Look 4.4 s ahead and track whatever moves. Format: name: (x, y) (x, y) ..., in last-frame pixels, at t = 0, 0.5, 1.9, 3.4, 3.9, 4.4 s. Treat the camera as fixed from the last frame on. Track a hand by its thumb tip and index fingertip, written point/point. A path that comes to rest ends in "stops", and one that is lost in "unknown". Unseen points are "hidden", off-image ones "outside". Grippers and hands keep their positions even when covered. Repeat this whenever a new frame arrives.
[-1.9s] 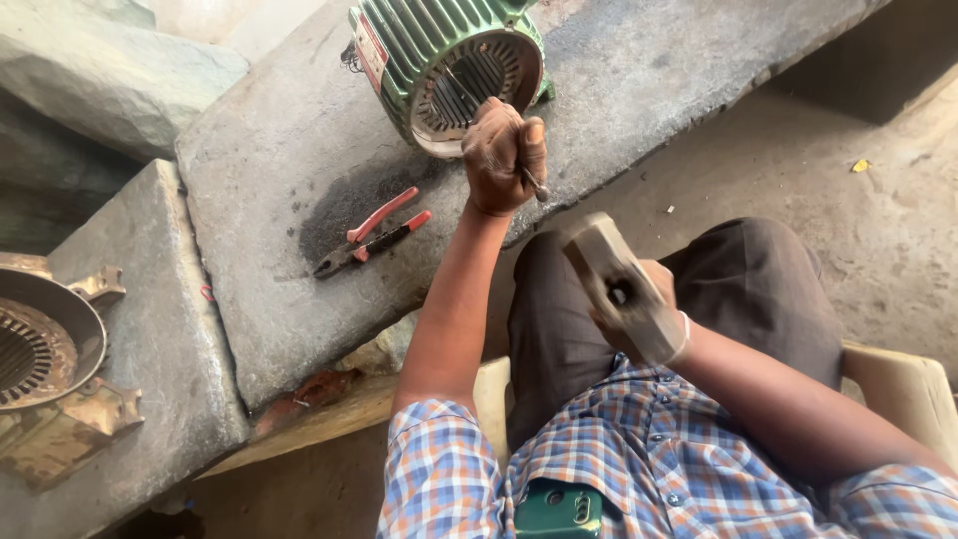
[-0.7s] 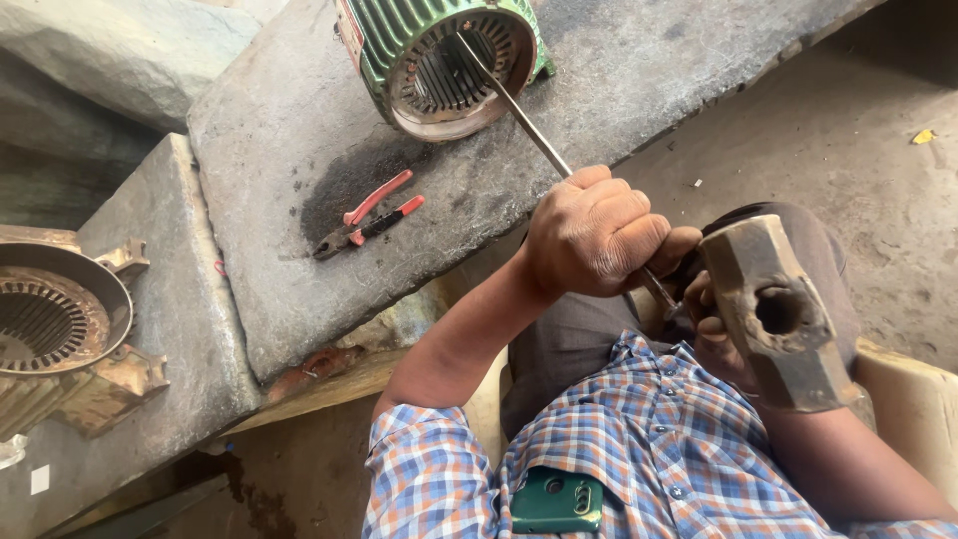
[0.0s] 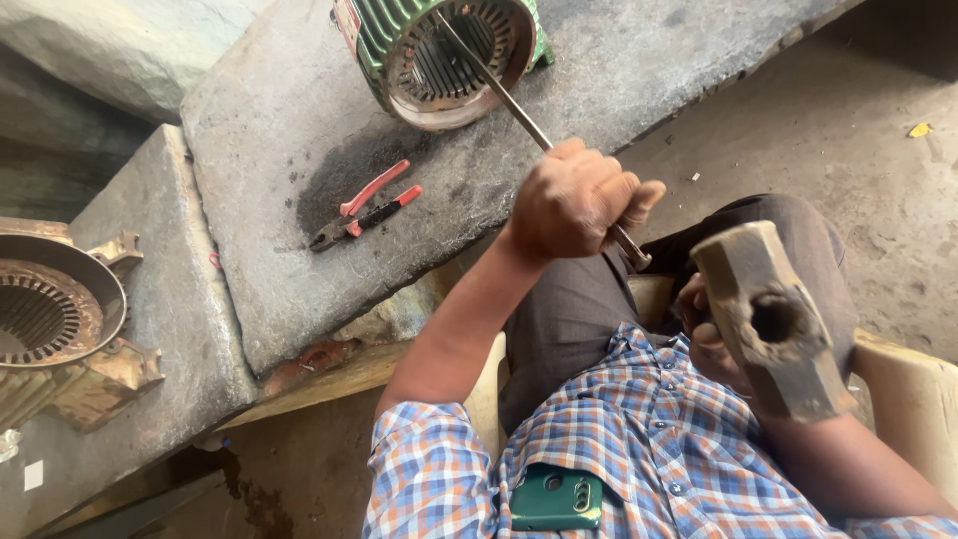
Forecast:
short-handled sledge hammer: (769, 322) (884, 359) (939, 439) (836, 463) (736, 349) (831, 380)
long flat steel chisel rod: (542, 141) (490, 215) (572, 190) (638, 186) (624, 168) (589, 145)
left hand: (661, 181)/(606, 208) (550, 284)/(534, 306) (683, 320)/(637, 281) (679, 135)/(658, 151) (652, 108)/(637, 147) (606, 90)/(607, 118)
right hand: (690, 338)/(699, 302) (789, 375)/(767, 314) (846, 441)/(850, 386) (736, 399)/(750, 344) (678, 302)/(697, 308) (710, 325)/(714, 315)

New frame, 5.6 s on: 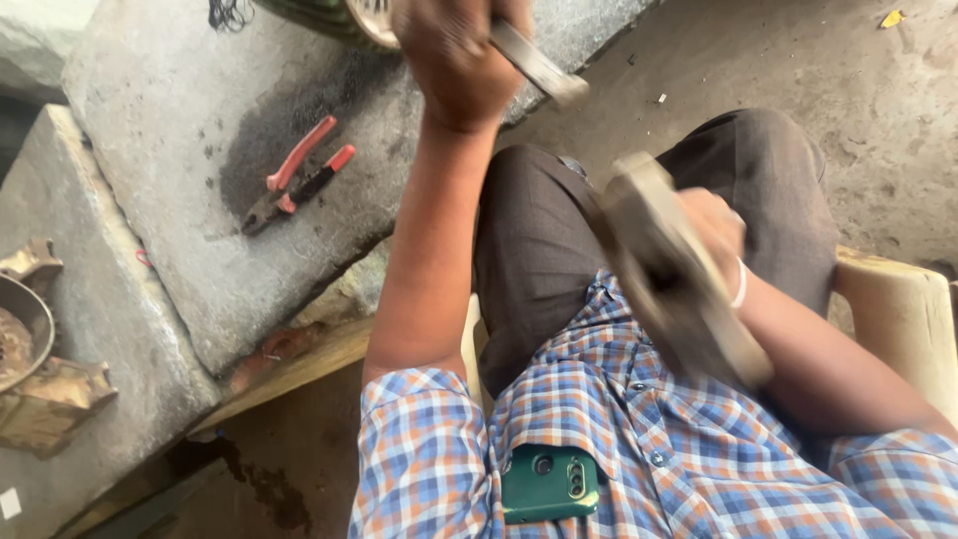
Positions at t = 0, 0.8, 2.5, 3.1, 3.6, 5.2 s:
short-handled sledge hammer: (677, 273) (718, 187) (606, 205) (574, 205) (535, 252) outside
long flat steel chisel rod: (497, 33) (447, 39) hidden (456, 40) (421, 73) (662, 106)
left hand: outside/(519, 10) (508, 5)/(505, 14) outside outside/(481, 19) (448, 25)/(436, 57) (783, 161)/(813, 176)
right hand: (620, 246)/(641, 244) (635, 221)/(638, 193) (574, 213)/(583, 202) (568, 220)/(573, 205) (534, 242)/(542, 223) (735, 53)/(694, 68)

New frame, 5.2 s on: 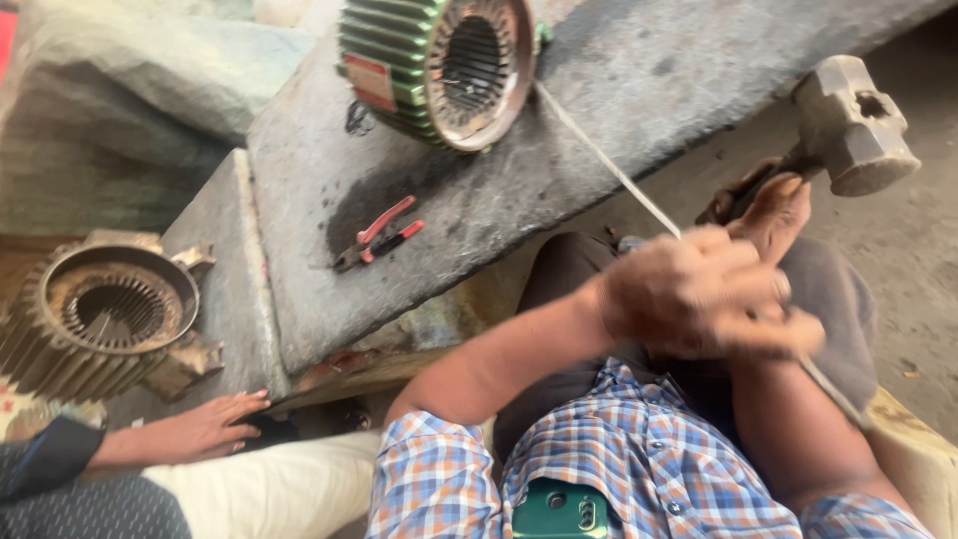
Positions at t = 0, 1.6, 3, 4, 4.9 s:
short-handled sledge hammer: (846, 132) hidden (694, 125) (821, 141) (925, 108)
long flat steel chisel rod: (681, 240) hidden (347, 14) (672, 239) (635, 226)
green finned motor stator housing: (437, 63) outside (441, 41) (432, 43) (432, 43)
left hand: (793, 313)/(820, 336) outside outside (762, 308)/(789, 328) (727, 292)/(720, 313)
right hand: (795, 187)/(759, 189) (651, 129)/(665, 157) (678, 162)/(662, 189) (810, 171)/(762, 218) outside/(859, 191)

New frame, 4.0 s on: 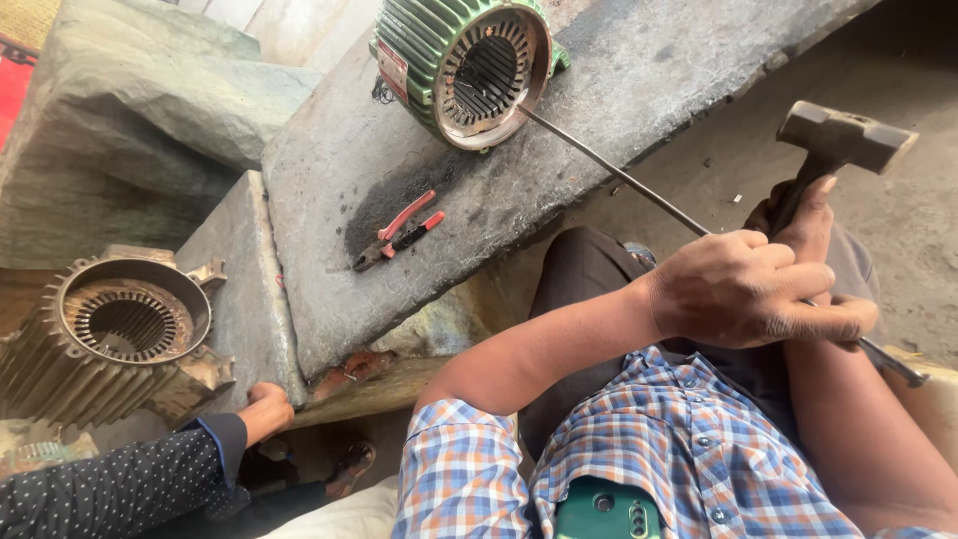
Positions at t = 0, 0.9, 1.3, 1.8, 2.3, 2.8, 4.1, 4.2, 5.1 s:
short-handled sledge hammer: (838, 145) (942, 106) outside (948, 443) (832, 361) (863, 362) (862, 400) (812, 325) (782, 314)
long flat steel chisel rod: (716, 240) (674, 231) (658, 227) (650, 210) (640, 203) (640, 194) (633, 201) (632, 199) (617, 189)
left hand: (820, 301)/(853, 319) (779, 289)/(775, 310) (761, 306)/(752, 309) (784, 257)/(728, 253) (756, 232)/(712, 240) (756, 220)/(708, 234) (752, 233)/(689, 256) (747, 228)/(688, 251) (720, 207)/(672, 235)
right hand: (832, 174)/(786, 223) outside/(884, 189) (946, 310)/(941, 283) (873, 422)/(909, 377) (859, 360)/(866, 339) (867, 345)/(879, 324) (835, 353)/(838, 329) (817, 337)/(825, 301) (808, 307)/(807, 281)

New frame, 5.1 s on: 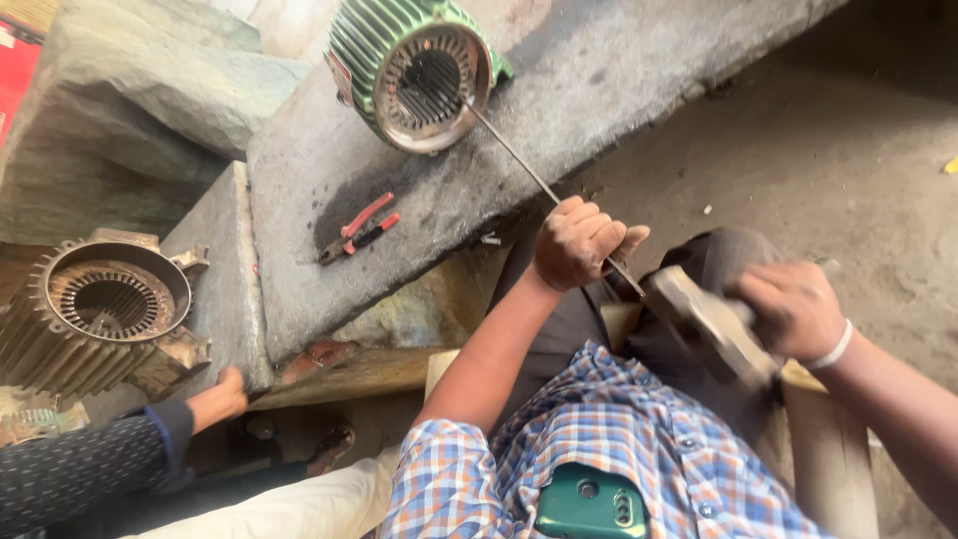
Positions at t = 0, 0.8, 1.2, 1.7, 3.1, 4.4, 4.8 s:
short-handled sledge hammer: (713, 326) (662, 308) (666, 291) (855, 374) (842, 307) (850, 338) (837, 443)
long flat steel chisel rod: (555, 201) (533, 181) (532, 170) (613, 233) (579, 219) (574, 197) (564, 195)
left hand: (647, 223)/(604, 247) (617, 199)/(580, 227) (607, 184)/(578, 209) (715, 352)/(713, 330) (691, 347)/(664, 302) (693, 277)/(639, 266) (672, 240)/(618, 260)
right hand: (736, 321)/(737, 296) (695, 314)/(693, 276) (704, 292)/(691, 260) (781, 406)/(783, 371) (803, 332)/(800, 320) (798, 326)/(807, 311) (768, 369)/(786, 344)

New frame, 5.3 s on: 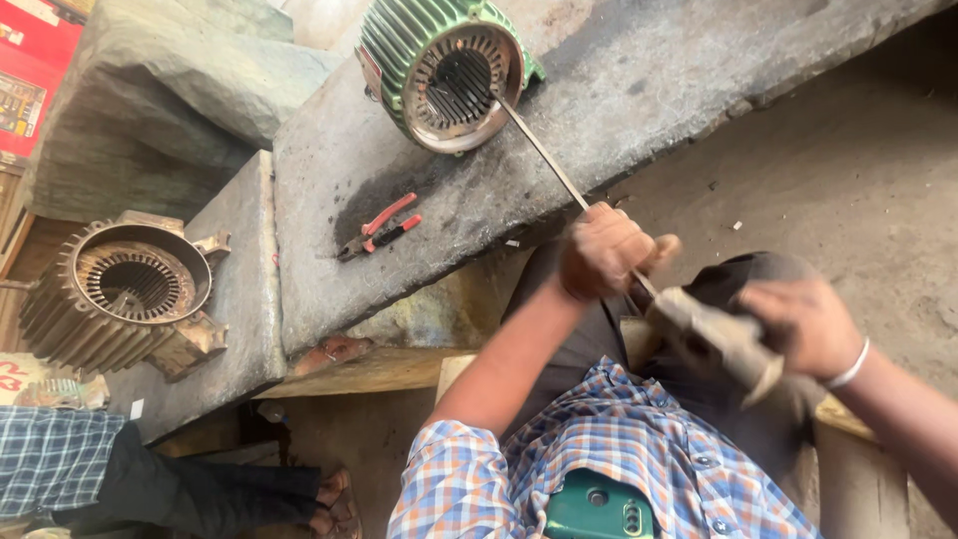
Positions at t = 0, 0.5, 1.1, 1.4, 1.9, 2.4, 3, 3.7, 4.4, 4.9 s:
short-handled sledge hammer: (721, 340) (754, 380) (898, 394) outside (918, 371) (908, 352) (875, 357) (931, 381) (930, 405) (813, 419)
long flat steel chisel rod: (579, 199) (579, 189) (657, 225) (702, 233) (658, 283) (658, 278) (697, 220) (653, 210) (611, 204) (604, 192)
left hand: (680, 244)/(637, 263) (675, 225)/(629, 248) (797, 320)/(794, 319) (793, 378)/(809, 377) (761, 372)/(794, 383) (753, 364)/(771, 355) (790, 289)/(809, 305) (746, 283)/(748, 290) (719, 302)/(665, 273) (709, 257)/(654, 252)
right hand: (752, 346)/(746, 313) (763, 341)/(751, 317) (866, 381)/(885, 350) outside (945, 370)/(915, 351) (923, 326)/(912, 326) (890, 309)/(896, 321) (945, 370)/outside (882, 403)/(892, 408) (803, 369)/(814, 362)

